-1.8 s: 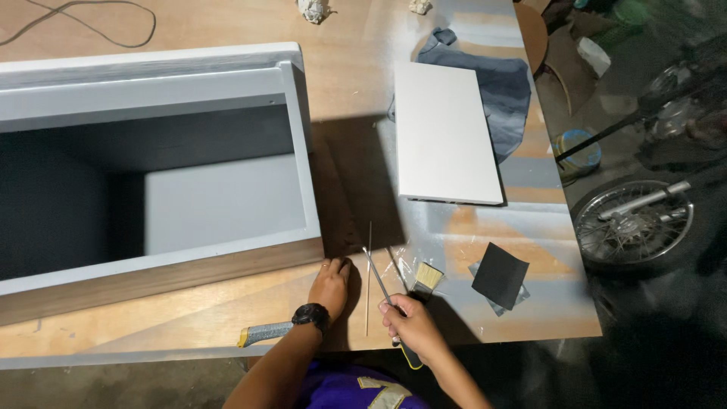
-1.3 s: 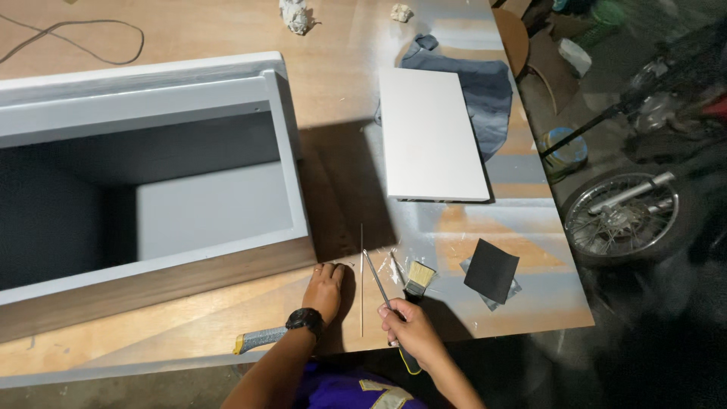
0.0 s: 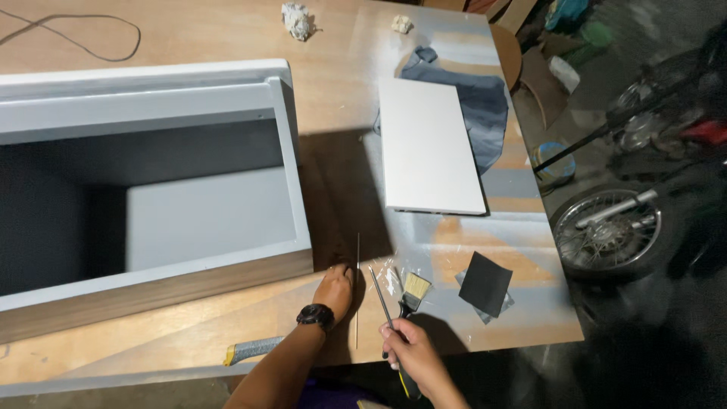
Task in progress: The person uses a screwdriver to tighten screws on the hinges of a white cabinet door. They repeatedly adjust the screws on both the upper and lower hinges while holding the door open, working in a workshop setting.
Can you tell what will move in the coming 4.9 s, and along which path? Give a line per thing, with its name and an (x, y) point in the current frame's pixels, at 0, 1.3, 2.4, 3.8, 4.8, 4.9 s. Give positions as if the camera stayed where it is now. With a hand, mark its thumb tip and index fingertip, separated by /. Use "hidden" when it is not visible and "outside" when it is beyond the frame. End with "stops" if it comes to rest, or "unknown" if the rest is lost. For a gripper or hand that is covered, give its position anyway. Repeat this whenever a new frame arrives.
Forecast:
black and yellow screwdriver: (393, 329) (184, 325) outside outside outside outside
left hand: (345, 281)/(351, 278) (1, 380)/outside outside outside outside outside
right hand: (383, 329)/(381, 337) (184, 352)/(157, 342) outside outside outside outside

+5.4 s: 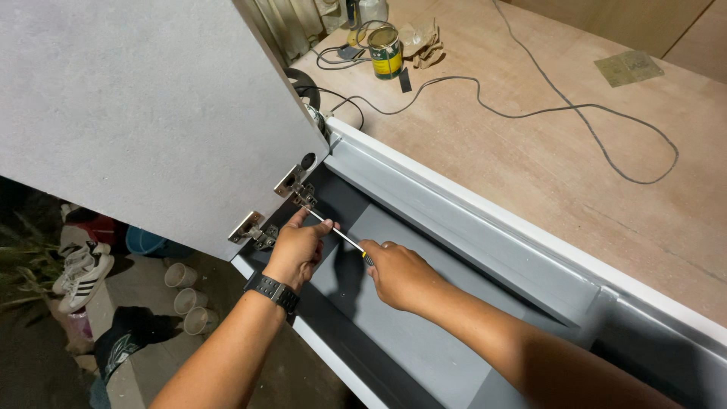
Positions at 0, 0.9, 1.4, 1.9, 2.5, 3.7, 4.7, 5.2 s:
left hand: (332, 224)/(311, 212) (330, 222)/(309, 209) (331, 221)/(309, 210) (329, 221)/(308, 210) (330, 221)/(308, 209) (336, 222)/(342, 220) (335, 217)/(338, 217) (335, 212)/(336, 215)
right hand: (375, 265)/(365, 248) (370, 266)/(362, 248) (371, 264)/(362, 246) (371, 262)/(362, 245) (371, 264)/(360, 245) (360, 280)/(359, 242) (372, 267)/(376, 262) (374, 257)/(372, 252)

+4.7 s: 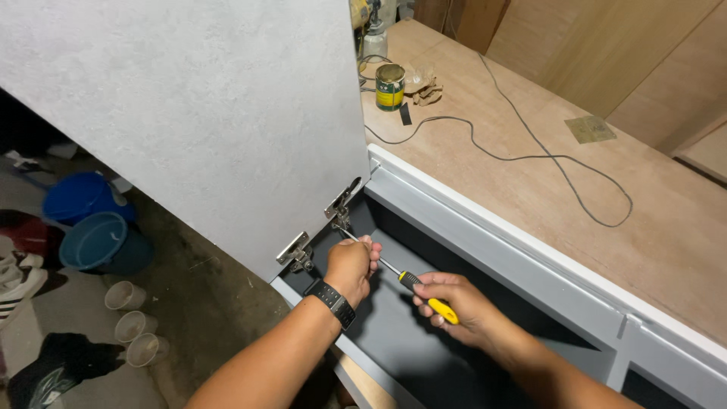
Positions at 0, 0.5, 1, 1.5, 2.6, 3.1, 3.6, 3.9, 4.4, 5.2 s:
black and yellow screwdriver: (400, 274) (402, 273) (406, 270) (407, 270) (404, 265) stops
left hand: (367, 239)/(370, 239) (366, 234)/(368, 237) (391, 240)/(388, 260) (396, 283)/(415, 268) (386, 270)/(396, 271) (384, 268)/(393, 269) (386, 265)/(401, 262) (381, 267)/(397, 266) (381, 266)/(395, 263) (380, 263)/(392, 262)
right hand: (414, 290)/(415, 286) (418, 281)/(410, 276) (428, 270)/(423, 277) (425, 265)/(425, 284) (424, 287)/(428, 269) (428, 299)/(436, 276) (436, 286)/(432, 272) (434, 286)/(435, 278) (436, 291)/(435, 269) (435, 295)/(436, 268)

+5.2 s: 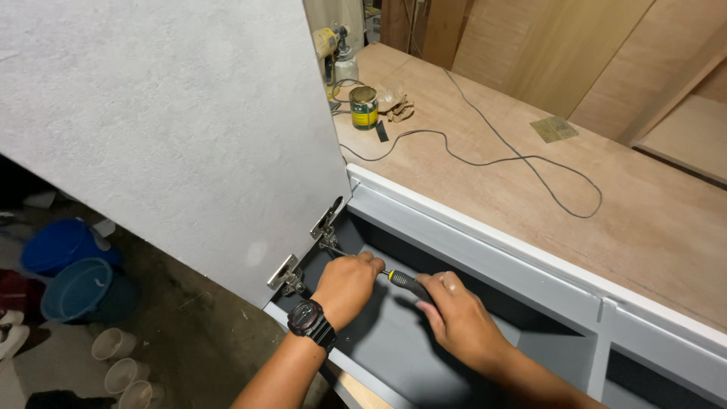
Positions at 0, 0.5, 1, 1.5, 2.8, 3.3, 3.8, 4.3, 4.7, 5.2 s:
black and yellow screwdriver: (390, 275) (386, 277) (389, 274) (386, 282) (382, 276) (384, 279) (386, 279) (420, 300) (437, 311) (444, 324)
left hand: (364, 278)/(376, 276) (358, 280)/(369, 278) (363, 278)/(372, 278) (363, 280)/(370, 281) (352, 286)/(371, 259) (312, 359)/(334, 332) (326, 348)/(323, 342) (330, 314)/(342, 312) (351, 293)/(348, 279) (340, 269)/(345, 261)
right hand: (418, 303)/(417, 277) (423, 280)/(412, 294) (413, 277)/(410, 286) (406, 286)/(401, 296) (394, 296)/(386, 269) (394, 295)/(385, 272) (393, 294)/(382, 271) (429, 320)/(416, 294) (450, 335)/(433, 303) (460, 349)/(443, 313)

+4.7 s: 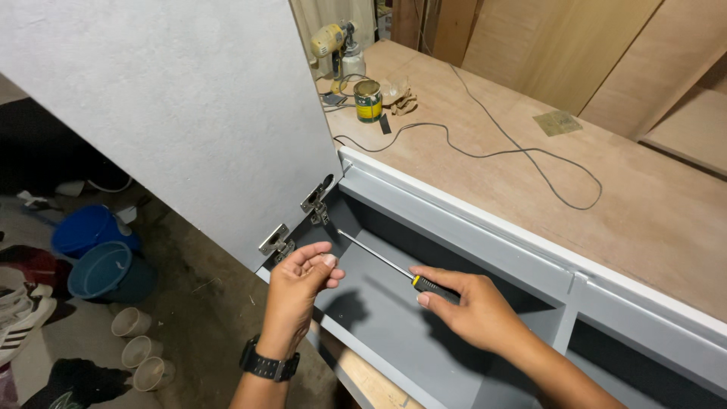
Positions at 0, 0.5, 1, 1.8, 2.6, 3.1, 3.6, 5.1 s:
black and yellow screwdriver: (411, 277) (417, 289) (421, 293) (396, 257) (388, 245) (389, 242) (387, 244) (378, 244)
left hand: (333, 259)/(332, 248) (325, 238)/(331, 233) (335, 240)/(339, 237) (339, 216)/(343, 216) (339, 220)/(332, 215) (338, 220)/(331, 216) (338, 221)/(332, 216) (352, 228)/(357, 222)
right hand: (421, 299)/(409, 271) (429, 311)/(417, 280) (433, 316)/(418, 284) (413, 273)/(404, 255) (404, 254)/(394, 243) (407, 250)/(394, 238) (405, 252)/(393, 239) (388, 241)/(385, 248)

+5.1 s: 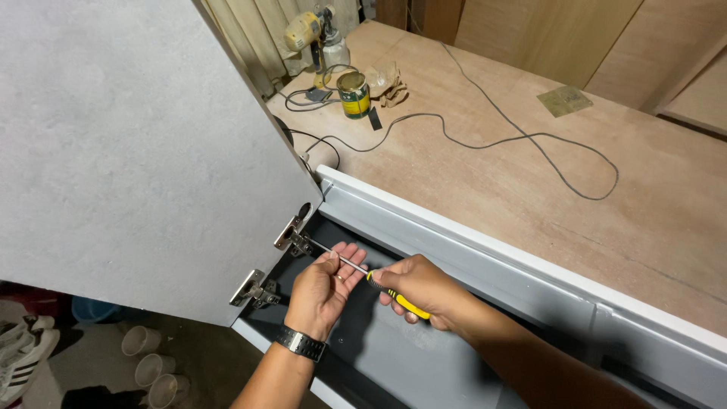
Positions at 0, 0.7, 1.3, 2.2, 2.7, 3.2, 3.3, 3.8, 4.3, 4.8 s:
left hand: (338, 256)/(344, 246) (338, 250)/(335, 250) (338, 242)/(333, 251) (338, 242)/(337, 248) (331, 239)/(336, 243) (343, 245)/(344, 251) stops
right hand: (375, 276)/(374, 280) (391, 279)/(389, 282) (392, 308)/(393, 282) (404, 302)/(406, 287) (418, 273)/(413, 278) (422, 265)/(407, 284) (406, 297)/(407, 278) (402, 309)/(413, 284) (399, 308)/(401, 281) (409, 276)/(398, 293)

